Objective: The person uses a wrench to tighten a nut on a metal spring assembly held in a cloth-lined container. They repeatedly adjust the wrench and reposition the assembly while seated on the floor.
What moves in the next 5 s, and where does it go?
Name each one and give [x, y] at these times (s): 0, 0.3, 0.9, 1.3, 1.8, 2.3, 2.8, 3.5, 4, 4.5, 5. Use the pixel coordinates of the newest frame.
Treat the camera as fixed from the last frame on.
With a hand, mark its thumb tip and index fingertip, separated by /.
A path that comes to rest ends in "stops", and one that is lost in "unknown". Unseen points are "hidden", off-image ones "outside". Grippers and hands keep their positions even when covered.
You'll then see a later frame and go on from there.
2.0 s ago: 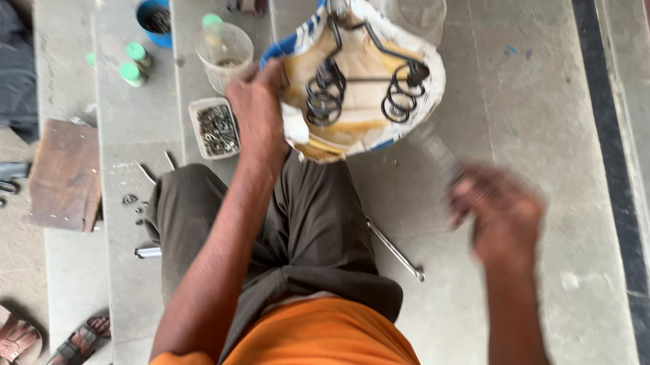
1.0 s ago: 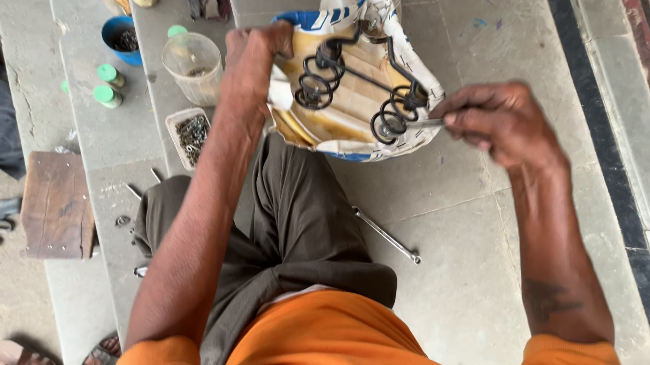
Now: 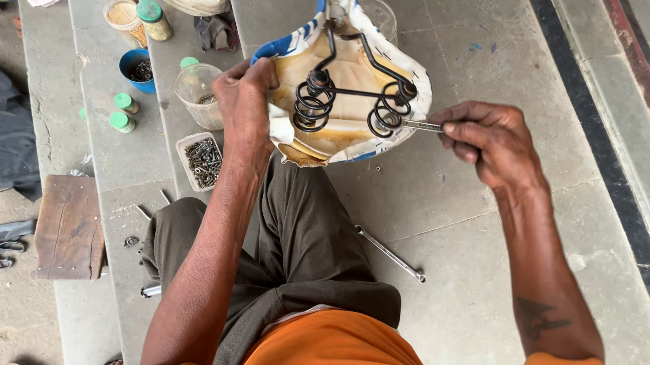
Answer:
blue and white bicycle saddle with springs: [347, 91] [356, 97] [341, 89] [355, 97] [351, 88] [353, 102] [353, 96] [357, 99] [337, 97] [354, 111] [351, 115]
silver open-ended wrench: [429, 127] [425, 141] [444, 146] [431, 138] [326, 189] [429, 141] [437, 139] [395, 160] [426, 156] [422, 146] [377, 175]
left hand: [269, 72]/[273, 82] [286, 71]/[295, 76] [274, 80]/[279, 88] [288, 76]/[293, 84] [287, 79]/[291, 77] [284, 85]/[289, 93] [285, 84]/[287, 95] [292, 84]/[299, 89] [270, 90]/[278, 99] [288, 90]/[297, 96] [300, 107]/[299, 98]
right hand: [449, 131]/[440, 123] [442, 142]/[433, 136] [450, 165]/[446, 147] [449, 138]/[439, 130] [341, 209]/[337, 192] [450, 143]/[443, 136] [457, 143]/[450, 135] [393, 177]/[394, 160] [441, 168]/[435, 158] [437, 145]/[431, 138] [379, 184]/[380, 163]

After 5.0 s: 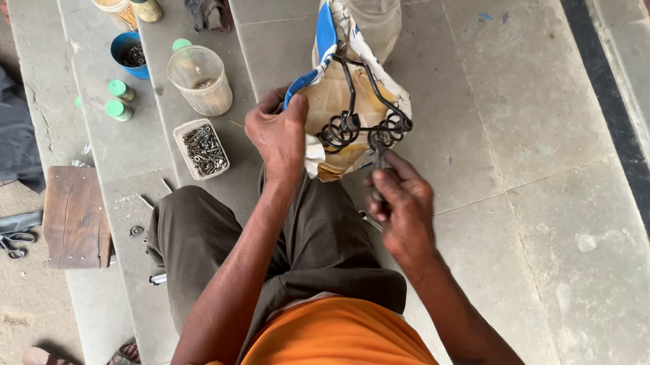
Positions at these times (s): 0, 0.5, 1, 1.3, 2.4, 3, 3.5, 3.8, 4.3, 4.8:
blue and white bicycle saddle with springs: [351, 103] [338, 97] [356, 107] [360, 107] [341, 96] [343, 101] [327, 95] [333, 99] [346, 109] [335, 98]
silver open-ended wrench: [379, 166] [423, 149] [427, 136] [429, 135] [422, 132] [408, 148] [392, 183] [415, 140] [409, 142] [376, 193]
left hand: [297, 96]/[297, 87] [271, 91]/[281, 92] [288, 89]/[297, 90] [300, 81]/[310, 85] [265, 85]/[268, 92] [277, 84]/[280, 82] [261, 95]/[270, 98] [260, 91]/[269, 96] [282, 89]/[287, 87] [273, 97]/[279, 97]
right hand: [381, 176]/[383, 153] [438, 156]/[434, 148] [444, 134]/[437, 127] [437, 136]/[434, 126] [442, 138]/[435, 130] [415, 153]/[410, 141] [397, 200]/[396, 183] [433, 145]/[425, 137] [423, 145]/[416, 141] [381, 205]/[382, 179]

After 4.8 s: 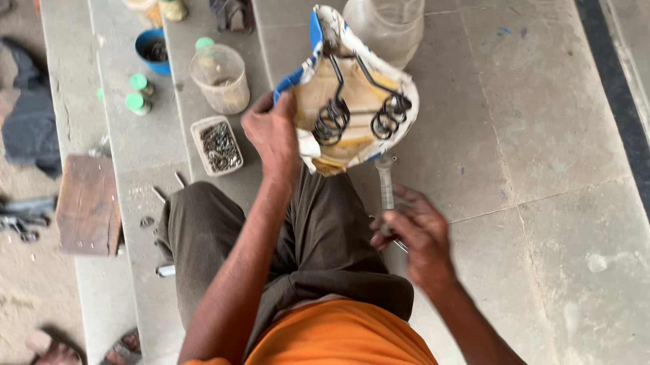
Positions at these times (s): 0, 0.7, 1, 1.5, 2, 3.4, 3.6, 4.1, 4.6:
blue and white bicycle saddle with springs: [349, 99] [359, 112] [366, 92] [358, 99] [365, 100] [356, 100] [363, 102] [378, 99] [358, 95]
silver open-ended wrench: [387, 195] [427, 133] [359, 176] [438, 140] [438, 133] [432, 127] [431, 134] [421, 159] [440, 147]
left hand: [288, 97]/[294, 97] [291, 94]/[298, 96] [301, 97]/[307, 94] [288, 90]/[295, 100] [291, 85]/[300, 90] [284, 84]/[289, 95] [293, 79]/[298, 91] [314, 84]/[322, 87] [287, 84]/[291, 100]
right hand: [392, 206]/[393, 181] [446, 134]/[436, 126] [364, 192]/[364, 186] [460, 148]/[454, 140] [459, 133]/[451, 126] [449, 127]/[444, 119] [445, 134]/[438, 123] [423, 161]/[424, 150] [446, 160]/[441, 144]

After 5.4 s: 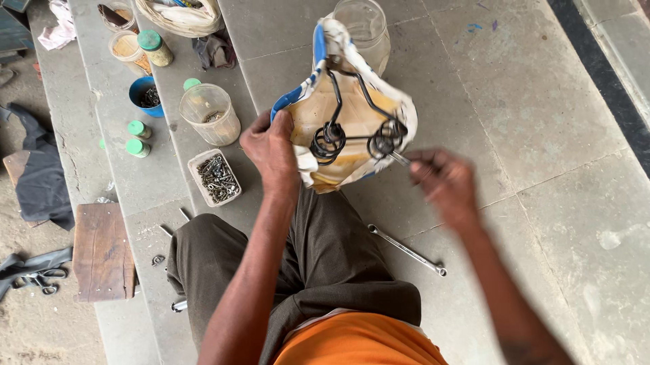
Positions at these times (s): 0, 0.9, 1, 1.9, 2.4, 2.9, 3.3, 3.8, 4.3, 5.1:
blue and white bicycle saddle with springs: [345, 116] [338, 120] [341, 122] [344, 120] [347, 120] [343, 121] [331, 125] [342, 118] [349, 120] [341, 109]
silver open-ended wrench: [404, 161] [414, 142] [411, 141] [429, 149] [427, 140] [400, 167] [396, 206] [448, 140] [425, 134] [360, 153]
left hand: [287, 114]/[293, 110] [274, 115]/[280, 121] [275, 115]/[282, 119] [275, 116]/[276, 112] [280, 116]/[279, 123] [275, 115]/[279, 118] [268, 119]/[276, 123] [269, 111]/[269, 125] [278, 109]/[277, 115] [281, 112]/[286, 112]
right hand: [404, 158]/[403, 149] [435, 143]/[420, 137] [431, 141]/[417, 135] [452, 153]/[444, 147] [451, 139]/[439, 131] [403, 175]/[402, 165] [394, 215]/[396, 185] [458, 141]/[451, 134] [442, 127]/[437, 118] [354, 165]/[363, 155]

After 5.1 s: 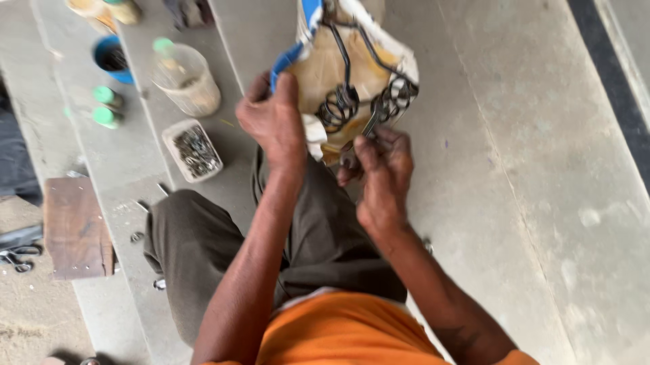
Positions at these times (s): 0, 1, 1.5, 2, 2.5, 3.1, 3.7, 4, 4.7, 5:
blue and white bicycle saddle with springs: [350, 81] [338, 87] [343, 95] [327, 88] [338, 97] [346, 95] [344, 96] [349, 101] [356, 107] [351, 109]
silver open-ended wrench: [368, 130] [419, 118] [413, 135] [401, 166] [416, 124] [395, 155] [418, 133] [417, 127] [418, 143] [407, 154]
left hand: [285, 81]/[290, 81] [263, 80]/[272, 81] [270, 78]/[277, 83] [256, 86]/[267, 91] [258, 88]/[268, 98] [276, 92]/[285, 101] [268, 92]/[279, 97] [281, 87]/[290, 81] [294, 90]/[303, 86] [287, 93]/[295, 91]
right hand: [361, 143]/[371, 133] [445, 127]/[432, 115] [432, 135]/[420, 130] [407, 178]/[407, 161] [432, 127]/[424, 119] [392, 158]/[393, 151] [433, 136]/[426, 129] [431, 131]/[424, 123] [426, 147]/[422, 138] [415, 161]/[408, 156]

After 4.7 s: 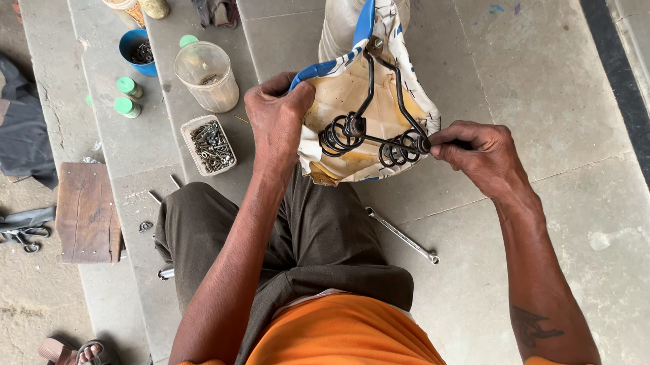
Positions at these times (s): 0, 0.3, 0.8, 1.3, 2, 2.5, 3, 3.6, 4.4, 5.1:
blue and white bicycle saddle with springs: [368, 109] [362, 111] [360, 103] [344, 98] [351, 105] [358, 117] [349, 102] [347, 103] [349, 106] [354, 108]
silver open-ended wrench: [427, 148] [416, 158] [408, 159] [417, 165] [421, 138] [420, 145] [391, 162] [420, 145] [414, 141] [418, 148]
left hand: [306, 89]/[314, 85] [298, 91]/[306, 90] [293, 93]/[300, 85] [277, 101]/[285, 101] [280, 98]/[289, 101] [296, 101]/[307, 100] [282, 100]/[285, 95] [273, 102]/[280, 107] [283, 99]/[291, 98] [284, 105]/[292, 100]
right hand: [435, 152]/[431, 144] [422, 166]/[416, 161] [414, 159]/[412, 152] [426, 176]/[423, 167] [430, 142]/[426, 135] [416, 145]/[420, 138] [387, 169]/[386, 154] [432, 148]/[425, 139] [421, 151]/[417, 143] [429, 160]/[422, 151]

